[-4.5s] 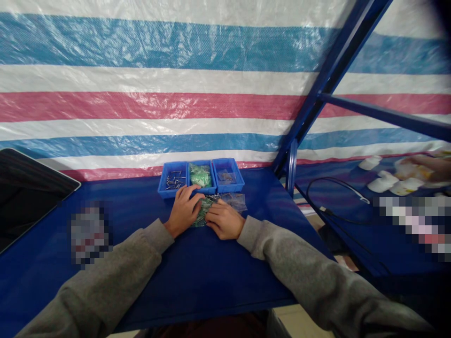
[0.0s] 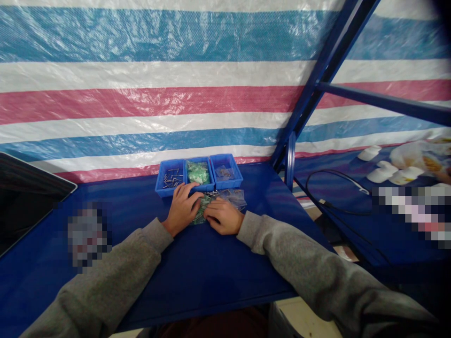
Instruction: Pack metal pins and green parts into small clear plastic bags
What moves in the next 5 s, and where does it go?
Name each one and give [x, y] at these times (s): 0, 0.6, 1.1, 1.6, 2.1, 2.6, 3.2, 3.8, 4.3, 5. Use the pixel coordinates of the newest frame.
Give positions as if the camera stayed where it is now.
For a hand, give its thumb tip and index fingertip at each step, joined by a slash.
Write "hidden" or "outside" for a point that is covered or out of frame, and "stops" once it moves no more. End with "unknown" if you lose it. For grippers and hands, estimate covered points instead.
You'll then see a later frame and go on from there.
right hand: [210, 220]/[207, 221] [208, 219]/[206, 220] [208, 219]/[207, 220] [206, 222]/[206, 219] [208, 219]/[206, 219] [209, 218]/[207, 216] [211, 219]/[206, 215] [211, 216]/[206, 214] [208, 214]/[209, 214] [212, 205]/[211, 205]

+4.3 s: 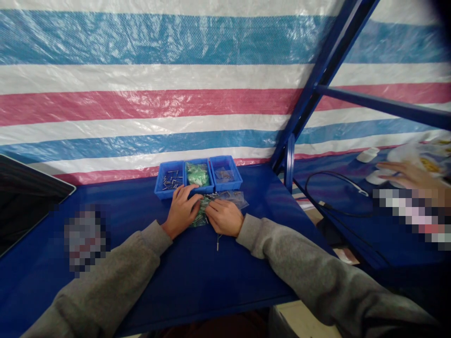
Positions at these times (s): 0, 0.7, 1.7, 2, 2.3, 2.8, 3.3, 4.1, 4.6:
right hand: [208, 216]/[209, 216] [211, 207]/[211, 207] [211, 206]/[207, 205] [212, 206]/[207, 204] [214, 205]/[208, 194] [214, 205]/[206, 197] [213, 203]/[206, 194] [217, 204]/[205, 198] [213, 203]/[210, 201]

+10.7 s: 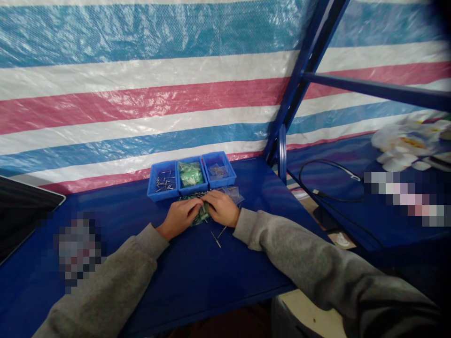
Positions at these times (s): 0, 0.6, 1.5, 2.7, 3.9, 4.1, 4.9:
small clear bag with green part: [203, 207] [203, 208] [201, 204] [197, 200] [198, 201] [196, 196] [182, 184]
left hand: [200, 208]/[203, 206] [200, 208]/[203, 207] [201, 214]/[201, 202] [195, 204]/[195, 202] [193, 205]/[197, 197] [190, 204]/[194, 197] [181, 189]/[182, 184]
right hand: [208, 205]/[201, 205] [208, 205]/[201, 205] [206, 203]/[206, 202] [208, 202]/[203, 198] [207, 204]/[200, 197] [208, 203]/[201, 195] [210, 199]/[204, 191]

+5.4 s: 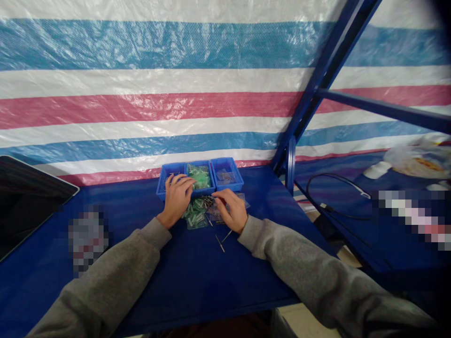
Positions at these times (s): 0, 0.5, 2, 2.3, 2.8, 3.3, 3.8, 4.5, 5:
thin metal pin: [226, 237] [223, 234] [214, 204] [212, 201] [212, 202] [211, 203] [202, 195] [204, 194] [205, 198]
thin metal pin: [220, 243] [220, 243] [220, 243] [220, 243] [220, 243] [220, 243] [219, 241] [217, 212] [210, 197]
left hand: [194, 186]/[199, 183] [193, 195]/[197, 193] [195, 200]/[202, 203] [206, 207]/[208, 200] [207, 208]/[208, 207] [208, 208]/[209, 206] [200, 200]/[201, 199] stops
right hand: [219, 200]/[212, 196] [222, 241]/[219, 231] [218, 209]/[216, 208] [217, 197]/[217, 199] [220, 193]/[219, 196] [220, 195]/[217, 199] [214, 250]/[229, 238] [218, 212]/[223, 215] [215, 195]/[210, 193]

